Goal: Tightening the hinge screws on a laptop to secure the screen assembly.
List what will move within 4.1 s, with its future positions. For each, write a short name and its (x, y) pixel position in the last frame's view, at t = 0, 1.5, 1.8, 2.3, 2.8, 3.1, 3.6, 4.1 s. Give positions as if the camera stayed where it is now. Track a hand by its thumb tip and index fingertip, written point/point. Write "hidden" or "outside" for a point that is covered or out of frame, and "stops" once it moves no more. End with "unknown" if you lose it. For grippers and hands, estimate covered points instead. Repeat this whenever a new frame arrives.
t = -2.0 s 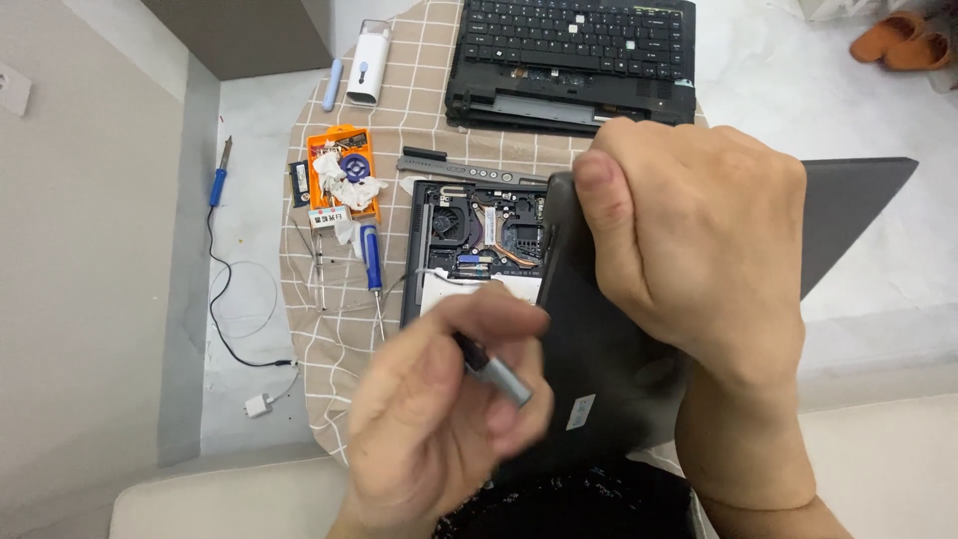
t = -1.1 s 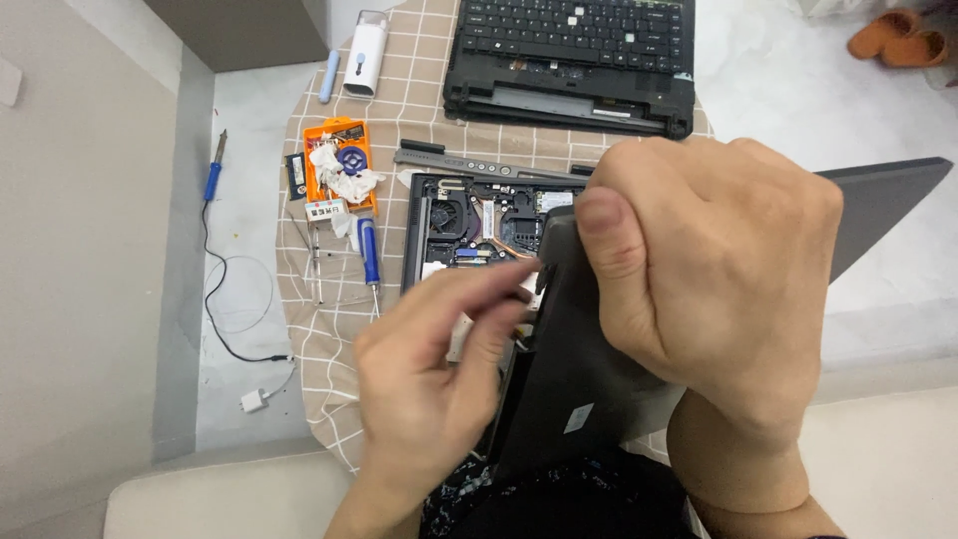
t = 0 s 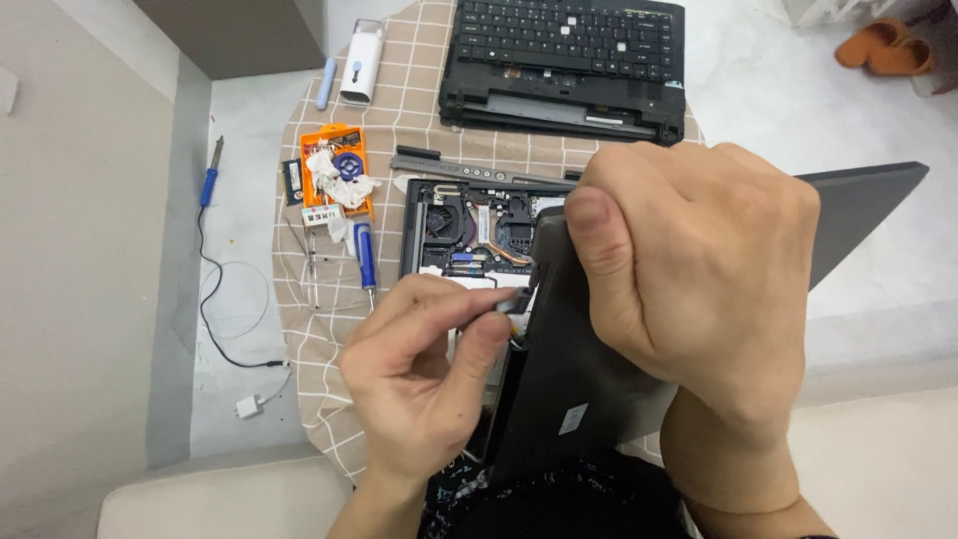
Dell laptop screen assembly: (629, 344) (668, 309) (665, 311) (685, 323) (697, 366) (704, 369) (723, 371) (636, 345)
small gray metal hinge: (512, 302) (510, 413) hidden hidden hidden hidden hidden (221, 266)
left hand: (503, 313)/(502, 291) (539, 435)/(526, 386) (542, 448)/(515, 397) (569, 450)/(523, 398) (536, 445)/(529, 432) (545, 435)/(545, 449) (550, 471)/(532, 454) (198, 255)/(193, 242)
right hand: (593, 175)/(621, 239) (578, 295)/(607, 338) (571, 304)/(609, 342) (594, 332)/(627, 363) (590, 368)/(633, 383) (583, 362)/(641, 383) (602, 372)/(651, 383) (676, 203)/(638, 246)

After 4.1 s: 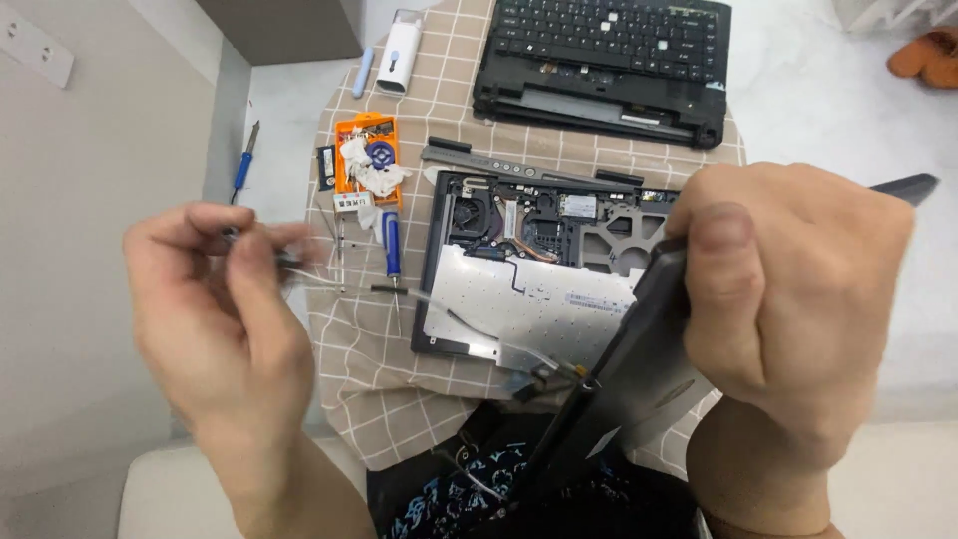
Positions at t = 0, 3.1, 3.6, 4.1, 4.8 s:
Dell laptop screen assembly: (674, 352) (710, 344) (711, 349) (699, 368) (691, 443)
blue and gray screwdriver: (392, 249) (576, 454) (588, 452) (542, 457) (415, 391)
left hand: (241, 237)/(237, 223) (607, 484)/(575, 524) (674, 463)/(606, 499) (610, 500)/(603, 525) (527, 379)/(501, 365)
right hand: (730, 208)/(679, 252) (514, 230)/(597, 270) (510, 227)/(592, 261) (528, 234)/(593, 268) (595, 317)/(677, 337)

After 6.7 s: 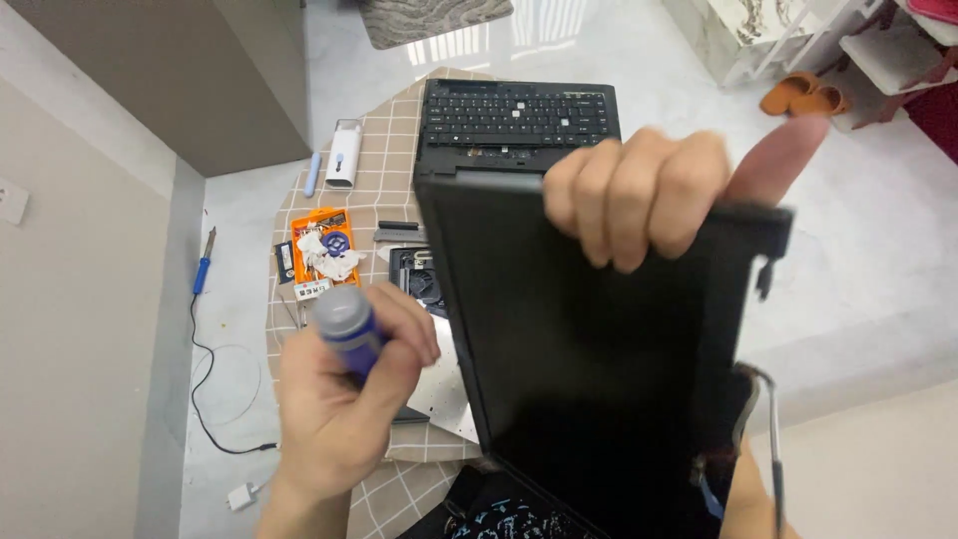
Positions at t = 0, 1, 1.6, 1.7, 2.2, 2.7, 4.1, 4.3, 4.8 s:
Dell laptop screen assembly: (599, 352) (513, 357) (508, 352) (513, 350) (518, 347) (521, 359) (559, 128) (548, 113) (595, 165)
blue and gray screwdriver: (353, 335) (384, 310) (388, 317) (397, 324) (418, 325) (417, 330) (375, 261) stops
left hand: (412, 340)/(422, 363) (423, 301)/(386, 323) (423, 308)/(391, 321) (437, 315)/(404, 318) (454, 316)/(415, 329) (457, 320)/(421, 334) (353, 273)/(334, 263) (319, 277)/(348, 252) (476, 365)/(479, 352)
right hand: outside (580, 281)/(583, 275) (583, 285)/(590, 289) (597, 283)/(599, 296) (610, 279)/(624, 298) (610, 290)/(594, 299) (676, 192)/(624, 182) (634, 167)/(596, 149) (645, 219)/(639, 187)

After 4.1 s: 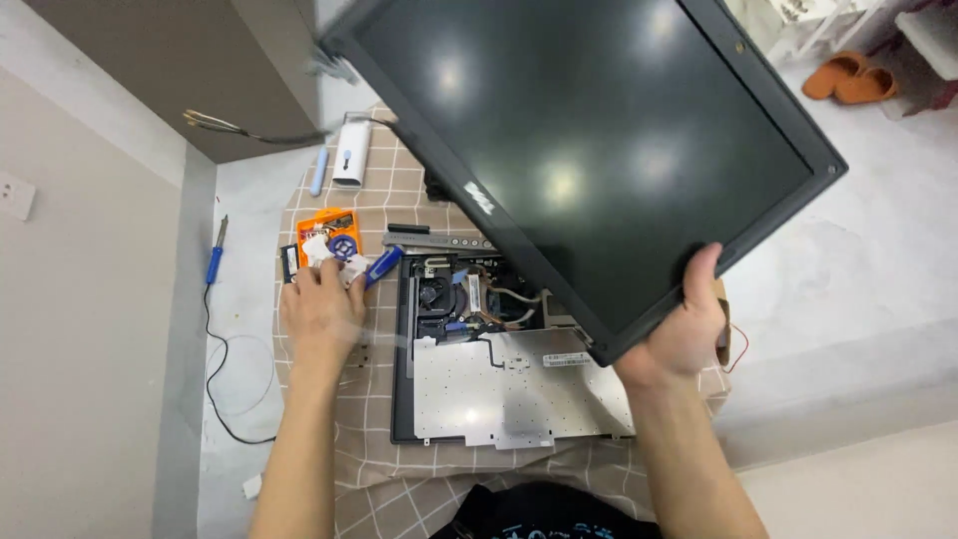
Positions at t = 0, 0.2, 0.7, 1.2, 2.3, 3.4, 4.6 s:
Dell laptop screen assembly: (584, 142) (572, 131) (626, 192) (621, 144) (561, 157) (641, 237) (573, 240)
small gray metal hinge: hidden hidden (482, 406) (515, 433) (549, 402) (595, 444) (598, 442)
left hand: (357, 281)/(336, 270) (317, 296)/(347, 270) (482, 421)/(486, 405) (533, 445)/(513, 437) (561, 416)/(549, 369) (581, 439)/(617, 449) (607, 466)/(583, 479)
right hand: (722, 224)/(659, 207) (676, 201)/(629, 175) (686, 262)/(678, 220) (726, 254)/(704, 209) (712, 288)/(681, 231) (763, 319)/(734, 263) (728, 300)/(679, 254)

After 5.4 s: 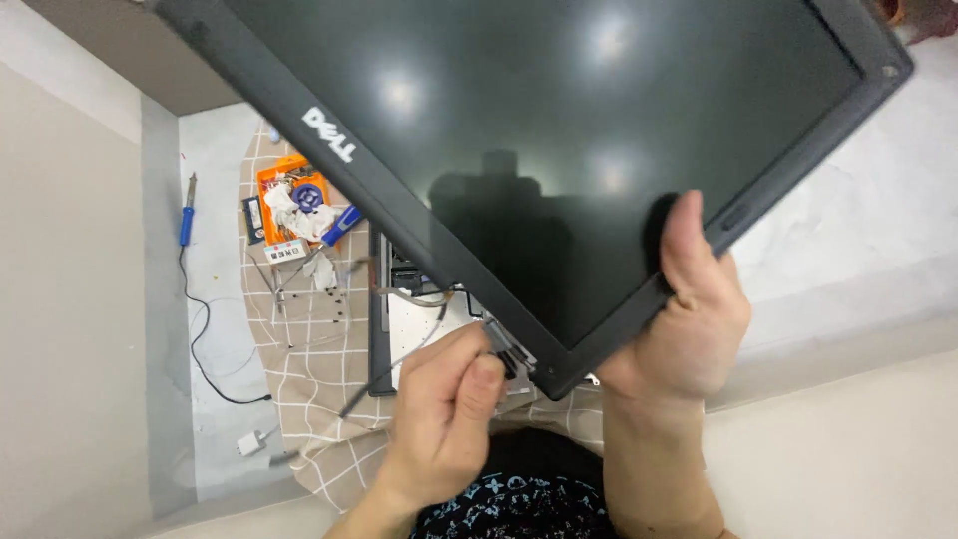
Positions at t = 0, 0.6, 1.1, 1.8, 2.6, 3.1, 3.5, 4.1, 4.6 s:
Dell laptop screen assembly: (546, 120) (647, 118) (678, 135) (647, 171) (667, 173) (681, 167) (677, 183) (694, 204) (693, 175)
small gray metal hinge: (504, 344) (527, 347) (546, 349) (539, 358) (539, 340) (550, 322) (535, 322) (527, 317) (513, 301)
left hand: (491, 361)/(481, 404) (498, 300)/(523, 341) (532, 359)/(518, 314) (552, 373)/(515, 333) (558, 374)/(505, 341) (554, 356)/(519, 333) (546, 360)/(525, 349) (545, 351)/(521, 350) (526, 318)/(518, 333)
right hand: (692, 196)/(653, 157) (764, 273)/(796, 165) (756, 273)/(716, 231) (748, 297)/(700, 301) (746, 303)/(763, 373) (726, 294)/(746, 343) (743, 312)/(701, 287) (739, 337)/(828, 275) (686, 310)/(765, 273)

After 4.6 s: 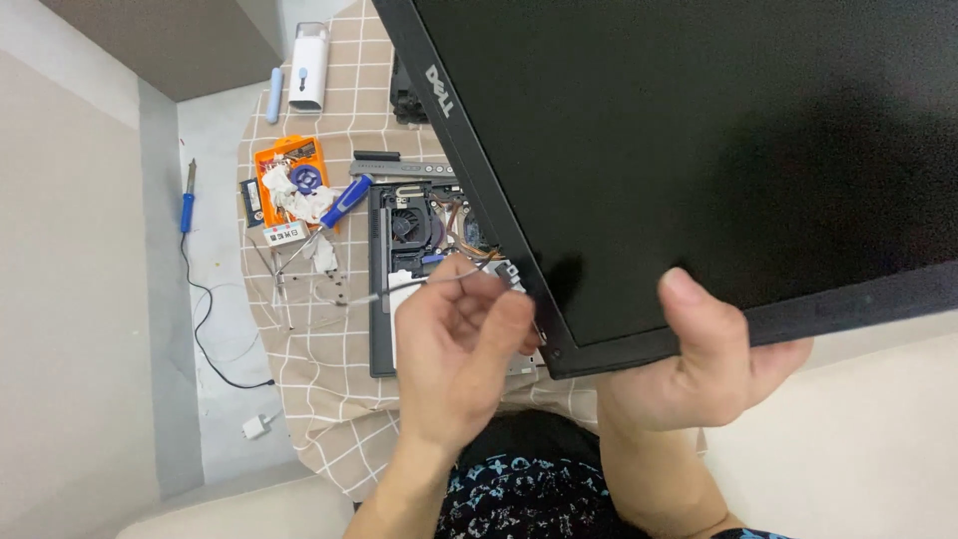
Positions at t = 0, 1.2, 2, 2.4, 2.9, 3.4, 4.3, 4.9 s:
Dell laptop screen assembly: (704, 142) (465, 97) outside (514, 78) (487, 42) (481, 15) (518, 244) (458, 337)
left hand: (524, 297)/(517, 315) (554, 273)/(541, 271) unknown
right hand: (694, 287)/(779, 247) (601, 173)/(590, 165) outside outside outside outside outside (385, 138)/(536, 170)

